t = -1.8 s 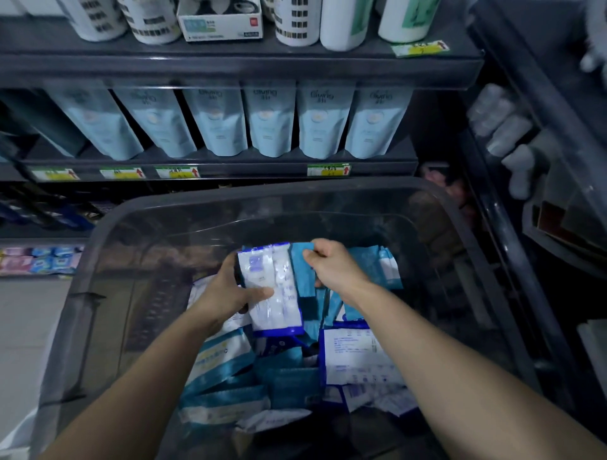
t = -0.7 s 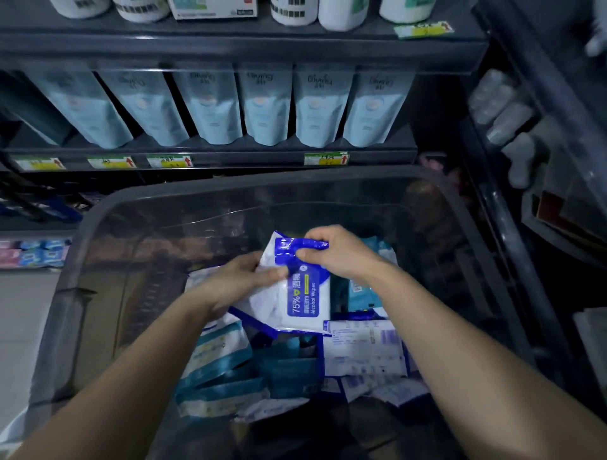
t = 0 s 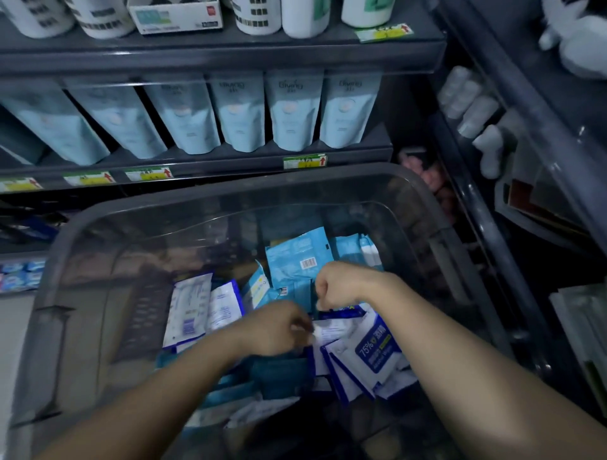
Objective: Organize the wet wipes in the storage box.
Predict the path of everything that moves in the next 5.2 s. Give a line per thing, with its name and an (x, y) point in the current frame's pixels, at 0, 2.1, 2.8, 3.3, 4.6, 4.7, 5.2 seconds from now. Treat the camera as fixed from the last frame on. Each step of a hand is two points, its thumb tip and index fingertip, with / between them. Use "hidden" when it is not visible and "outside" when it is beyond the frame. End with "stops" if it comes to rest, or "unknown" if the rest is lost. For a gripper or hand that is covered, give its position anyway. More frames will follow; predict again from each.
light blue wet wipes pack: hidden (213, 346) (279, 352) (244, 270) (236, 287) stops
light blue wet wipes pack: (280, 375) (280, 375) (299, 364) (292, 290) (310, 282) stops
white and navy alcohol wipes pack: (224, 306) (224, 306) (224, 306) (224, 306) (215, 322) (217, 317) (227, 282)
white and navy alcohol wipes pack: hidden hidden hidden (208, 373) (208, 373) (208, 373) (224, 358)
left hand: (313, 337)/(311, 333) (221, 353)/(214, 328) (281, 357)/(277, 338) (264, 276)/(258, 261) (236, 349)/(215, 327) (231, 344)/(218, 330) (220, 390)/(212, 368)
right hand: (320, 305)/(326, 304) (333, 366)/(338, 332) (285, 355)/(285, 320) (273, 285)/(279, 267) (245, 328)/(238, 310) (233, 323)/(236, 303) (240, 283)/(248, 267)

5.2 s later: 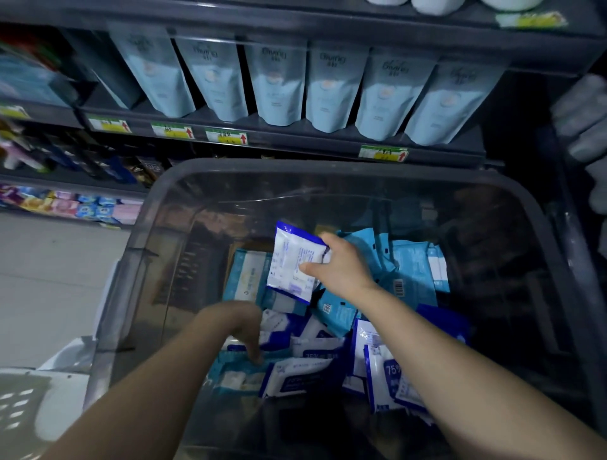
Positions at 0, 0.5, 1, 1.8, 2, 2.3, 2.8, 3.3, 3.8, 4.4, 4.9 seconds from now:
white and navy alcohol wipes pack: (296, 262) (340, 255) (472, 334) (442, 333) (442, 333) (442, 333) (442, 333) hidden hidden hidden hidden
white and navy alcohol wipes pack: (268, 332) (281, 288) (385, 331) (374, 390) (366, 386) (363, 387) (366, 390) (354, 380) (330, 381) hidden hidden
bunch of white and navy alcohol wipes packs: (302, 376) (302, 376) (302, 376) (293, 378) (295, 373) (296, 370) (286, 321) (276, 307) (292, 311) (291, 346) (290, 396)
light blue wet wipes pack: (237, 376) (237, 376) (237, 376) (237, 376) (237, 376) (237, 376) (237, 376) (237, 376) (237, 376) (237, 376) (242, 363)
left hand: (260, 361)/(253, 337) (292, 280)/(284, 274) (384, 321)/(379, 312) (307, 366)/(310, 325) (316, 373)/(313, 315) (313, 380)/(308, 313) (295, 324)/(296, 295) (275, 309)/(282, 279) (288, 323)/(293, 294) (260, 349)/(273, 299) (244, 339)/(242, 316)
right hand: (300, 264)/(310, 251) (341, 256)/(348, 235) (446, 313)/(427, 268) (331, 378)/(364, 349) (349, 367)/(366, 351) (353, 368)/(366, 351) (350, 375)/(353, 347) (316, 373)/(312, 354) (312, 314)/(344, 280) (302, 343)/(300, 320) (288, 372)/(303, 361)

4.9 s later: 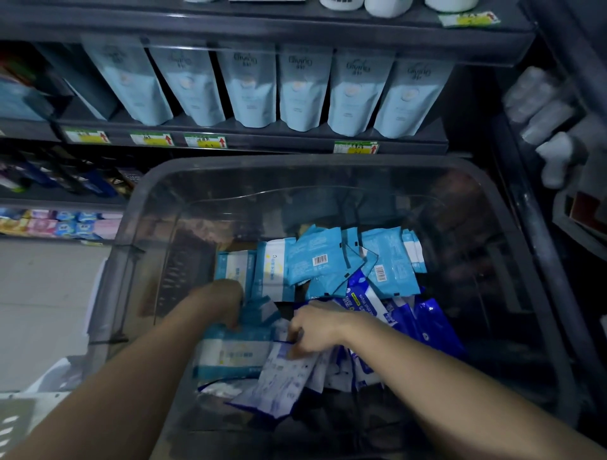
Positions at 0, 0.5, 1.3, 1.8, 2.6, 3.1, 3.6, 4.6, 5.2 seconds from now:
bunch of white and navy alcohol wipes packs: (283, 377) (301, 340) (301, 340) (273, 342) (249, 354) (250, 333) stops
light blue wet wipes pack: (234, 349) (265, 269) (270, 257) (263, 258) stops
stack of light blue wet wipes packs: hidden hidden hidden hidden hidden hidden (383, 252) (376, 243) (354, 246)
left hand: (235, 331)/(232, 310) (256, 252)/(252, 237) (245, 274)/(245, 262) (260, 329)/(249, 319) (274, 354)/(278, 315) (281, 326)/(272, 315) (365, 323)/(372, 289) (365, 322)/(371, 315) (333, 289)/(305, 238)
right hand: (280, 356)/(294, 346) (271, 270)/(285, 254) (298, 254)/(297, 250) (298, 307)/(317, 309) (299, 364)/(306, 320) (296, 342)/(302, 332) (383, 316)/(374, 291) (381, 259)/(390, 249) (346, 269)/(343, 236)

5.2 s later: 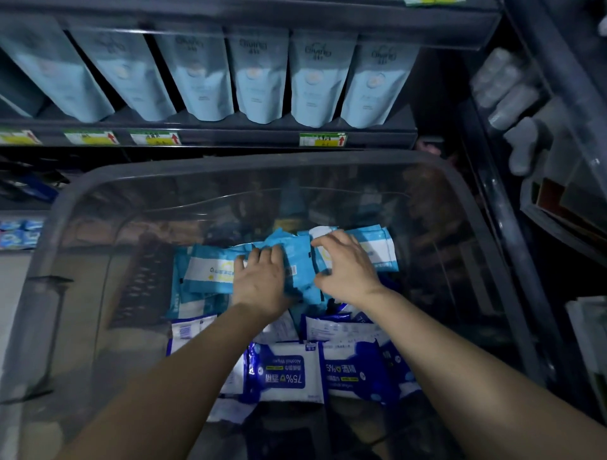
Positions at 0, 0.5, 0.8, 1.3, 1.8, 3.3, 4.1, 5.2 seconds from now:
light blue wet wipes pack: (292, 260) (268, 252) (246, 260) (246, 260) (246, 260) hidden hidden hidden
light blue wet wipes pack: (212, 269) (225, 266) (217, 253) (214, 255) (205, 272) (190, 278) hidden hidden
stack of light blue wet wipes packs: (324, 248) (313, 251) (303, 273) (289, 296) (293, 278) (270, 269) (278, 269) (311, 273)
left hand: (305, 295)/(273, 242) (253, 251)/(236, 247) (220, 262)/(194, 249) (224, 267)/(199, 247) (210, 260)/(203, 265) (255, 281)/(231, 252) (261, 285)/(257, 278) (220, 269)/(217, 254)
right hand: (316, 274)/(312, 239) (297, 259)/(315, 228) (299, 260)/(321, 225) (284, 272)/(301, 251) (301, 243)/(302, 240) (284, 279)/(293, 250) (277, 277)/(275, 230) (315, 269)/(321, 238)

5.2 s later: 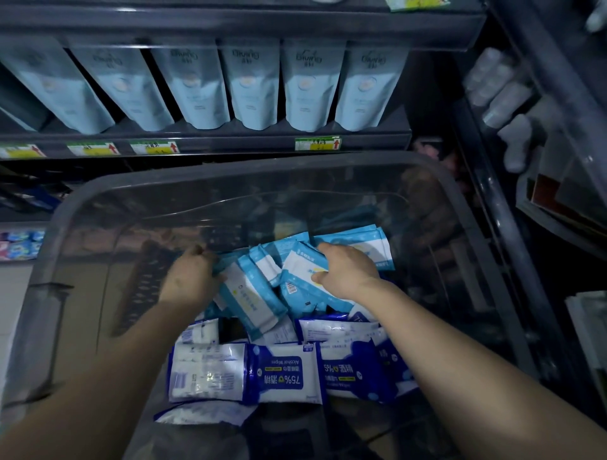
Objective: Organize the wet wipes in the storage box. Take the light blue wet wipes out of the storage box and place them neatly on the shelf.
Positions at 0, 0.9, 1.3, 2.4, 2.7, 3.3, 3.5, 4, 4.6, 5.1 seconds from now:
left hand: (219, 273)/(216, 259) (236, 303)/(222, 307) (233, 297)/(224, 282) (250, 275)/(245, 257) (261, 252)/(245, 228) (415, 315)/(421, 241) (536, 403)/(523, 349) unknown
right hand: (312, 271)/(318, 240) (308, 271)/(316, 251) (306, 271)/(314, 252) (312, 254)/(325, 248) (317, 242)/(325, 243) (408, 320)/(465, 283) (569, 431)/outside unknown

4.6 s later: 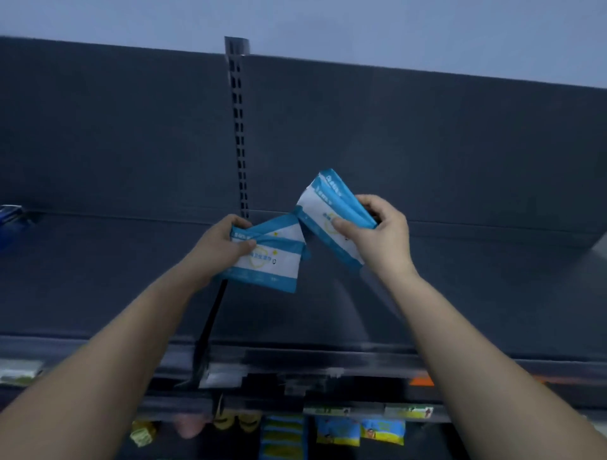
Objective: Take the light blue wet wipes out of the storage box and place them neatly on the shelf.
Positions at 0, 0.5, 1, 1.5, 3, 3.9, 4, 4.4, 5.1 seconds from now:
stack of light blue wet wipes packs: (302, 237) (319, 226) (314, 220) (324, 208) (332, 217) (306, 274) (306, 274) hidden hidden
left hand: (255, 239)/(252, 230) (294, 224)/(299, 214) (308, 233)/(277, 211) (312, 233)/(286, 192) (298, 243)/(270, 229) outside outside unknown
right hand: (331, 223)/(341, 207) (322, 254)/(321, 239) (309, 241)/(318, 219) (313, 235)/(336, 197) (322, 246)/(343, 219) (75, 397)/(62, 366) outside outside outside

